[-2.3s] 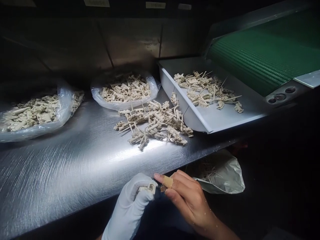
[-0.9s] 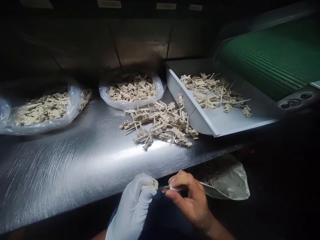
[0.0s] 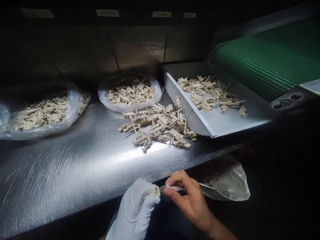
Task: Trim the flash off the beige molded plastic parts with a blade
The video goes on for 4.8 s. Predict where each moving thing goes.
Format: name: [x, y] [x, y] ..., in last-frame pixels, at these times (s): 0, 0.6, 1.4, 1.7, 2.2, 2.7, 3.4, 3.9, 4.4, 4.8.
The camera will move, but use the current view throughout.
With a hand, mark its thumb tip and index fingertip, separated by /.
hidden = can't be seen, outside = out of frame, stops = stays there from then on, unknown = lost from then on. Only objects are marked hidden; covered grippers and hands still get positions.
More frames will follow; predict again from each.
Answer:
beige molded plastic part: [154, 192] [152, 188] [147, 186] [150, 187] [149, 184] [151, 187] [156, 194] [148, 188] stops
white-handled craft knife: [176, 189] [178, 188] [195, 174] [196, 172] [188, 171] [198, 169] [176, 180] [175, 185] [178, 187] [176, 185]
left hand: [154, 192]/[157, 204] [152, 190]/[157, 192] [151, 183]/[152, 195] [154, 184]/[153, 200] [150, 180]/[152, 196] [156, 183]/[154, 197] [159, 181]/[157, 201] [152, 186]/[155, 188] [154, 186]/[158, 192] [156, 187]/[158, 192]
right hand: [165, 188]/[168, 188] [166, 187]/[169, 187] [180, 177]/[167, 182] [175, 183]/[166, 185] [175, 176]/[162, 175] [175, 181]/[167, 180] [164, 182]/[158, 170] [162, 187]/[157, 166] [162, 189]/[155, 176] [163, 189]/[155, 170]

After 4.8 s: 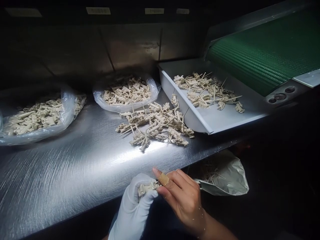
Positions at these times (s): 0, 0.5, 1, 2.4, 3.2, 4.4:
beige molded plastic part: [148, 188] [149, 187] [144, 188] [149, 187] [151, 187] [144, 178]
white-handled craft knife: [174, 183] [173, 184] [169, 183] [181, 176] [178, 185] [168, 183]
left hand: [153, 186]/[156, 191] [155, 186]/[156, 198] [150, 184]/[152, 185] [148, 185]/[155, 176] [153, 182]/[163, 189] [146, 177]/[142, 176]
right hand: [161, 188]/[152, 169] [160, 190]/[151, 172] [160, 183]/[158, 188] [167, 175]/[170, 181] [162, 179]/[164, 187] [146, 181]/[147, 175]

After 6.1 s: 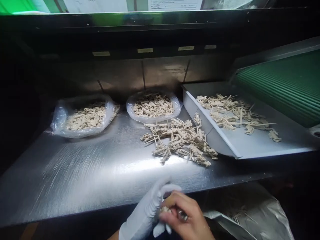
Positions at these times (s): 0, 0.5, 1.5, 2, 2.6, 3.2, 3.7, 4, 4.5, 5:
beige molded plastic part: [165, 211] [171, 189] [172, 191] [178, 205] [175, 200] [175, 195] [173, 198] [173, 198] [175, 203] [174, 204]
white-handled craft knife: [182, 215] [184, 196] [187, 199] [192, 199] [191, 197] [191, 195] [205, 196] [204, 196] [193, 195] [200, 195]
left hand: [173, 201]/[175, 181] [172, 184]/[178, 200] [169, 183]/[174, 201] [182, 193]/[180, 216] [177, 189]/[176, 211] [177, 196]/[177, 208] [173, 199]/[177, 204] [173, 198]/[176, 205] [173, 189]/[173, 217] [181, 204]/[171, 215]
right hand: [160, 211]/[163, 214] [184, 199]/[173, 179] [187, 204]/[178, 178] [187, 205]/[176, 183] [184, 197]/[174, 184] [187, 196]/[181, 176] [187, 198]/[180, 178] [186, 199]/[179, 180] [189, 202]/[181, 178] [187, 200]/[178, 183]

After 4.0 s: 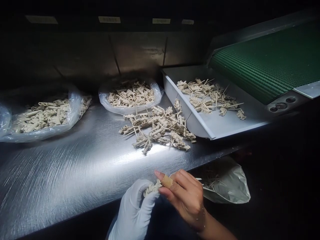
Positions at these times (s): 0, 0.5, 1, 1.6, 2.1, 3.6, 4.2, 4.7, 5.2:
beige molded plastic part: [153, 189] [153, 194] [153, 194] [146, 183] [144, 191] [141, 200] [138, 187] [141, 191] [144, 190]
white-handled craft knife: [179, 182] [169, 184] [176, 182] [193, 181] [207, 186] [176, 188] [161, 184] [163, 188] [167, 189]
left hand: [152, 189]/[156, 195] [152, 180]/[152, 207] [160, 193]/[151, 205] [149, 182]/[152, 190] [146, 189]/[149, 186] [146, 200]/[149, 208] [141, 183]/[145, 195] [144, 186]/[149, 197] [145, 191]/[151, 195]
right hand: [162, 189]/[156, 171] [165, 192]/[157, 169] [163, 190]/[154, 174] [168, 184]/[160, 167] [167, 191]/[166, 200] [163, 191]/[162, 197] [163, 186]/[151, 178] [158, 190]/[156, 182] [156, 186]/[159, 189]

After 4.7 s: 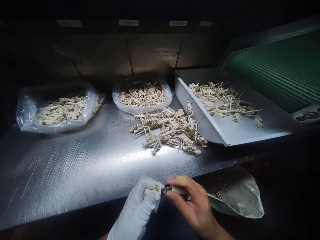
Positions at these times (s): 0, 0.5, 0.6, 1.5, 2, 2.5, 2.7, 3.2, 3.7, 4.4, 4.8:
beige molded plastic part: [153, 191] [156, 191] [155, 190] [154, 192] [154, 188] [161, 197] [161, 183] [154, 186] [153, 186] [158, 189] [161, 188]
white-handled craft knife: [176, 191] [180, 192] [181, 192] [184, 191] [181, 188] [187, 195] [184, 183] [180, 187] [182, 189] [182, 188] [184, 185]
left hand: [156, 187]/[159, 198] [157, 192]/[162, 197] [157, 189]/[161, 198] [158, 187]/[158, 201] [154, 185]/[161, 187] [162, 181]/[167, 207] [166, 185]/[159, 197] [157, 184]/[160, 187] [158, 184]/[160, 190] [161, 188]/[165, 197] [166, 187]/[166, 191]
right hand: [171, 193]/[168, 184] [168, 188]/[171, 191] [169, 188]/[171, 191] [168, 189]/[173, 192] [169, 187]/[171, 186] [167, 193]/[161, 185] [178, 182]/[176, 171] [169, 187]/[162, 166] [167, 190]/[160, 173] [169, 192]/[164, 169] [173, 188]/[164, 184]

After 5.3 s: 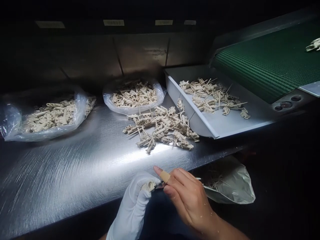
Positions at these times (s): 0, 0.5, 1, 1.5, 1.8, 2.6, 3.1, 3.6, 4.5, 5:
beige molded plastic part: [150, 187] [151, 193] [152, 194] [147, 181] [144, 182] [145, 187] [148, 189] [148, 189] [141, 184] [115, 77]
white-handled craft knife: [176, 183] [176, 186] [179, 187] [173, 172] [181, 174] [203, 184] [198, 170] [201, 167] [172, 170] [161, 89]
left hand: [149, 183]/[160, 188] [151, 187]/[159, 199] [152, 190]/[158, 201] [155, 181]/[154, 182] [157, 183]/[150, 188] [156, 184]/[151, 192] [159, 188]/[151, 198] [156, 188]/[149, 198] [153, 180]/[150, 188] [147, 171]/[142, 182]
right hand: [166, 184]/[153, 168] [168, 182]/[168, 187] [166, 188]/[167, 198] [170, 171]/[165, 170] [172, 173]/[165, 173] [173, 191]/[160, 181] [180, 180]/[167, 183] [172, 187]/[170, 189] [155, 184]/[157, 168] [135, 94]/[137, 89]

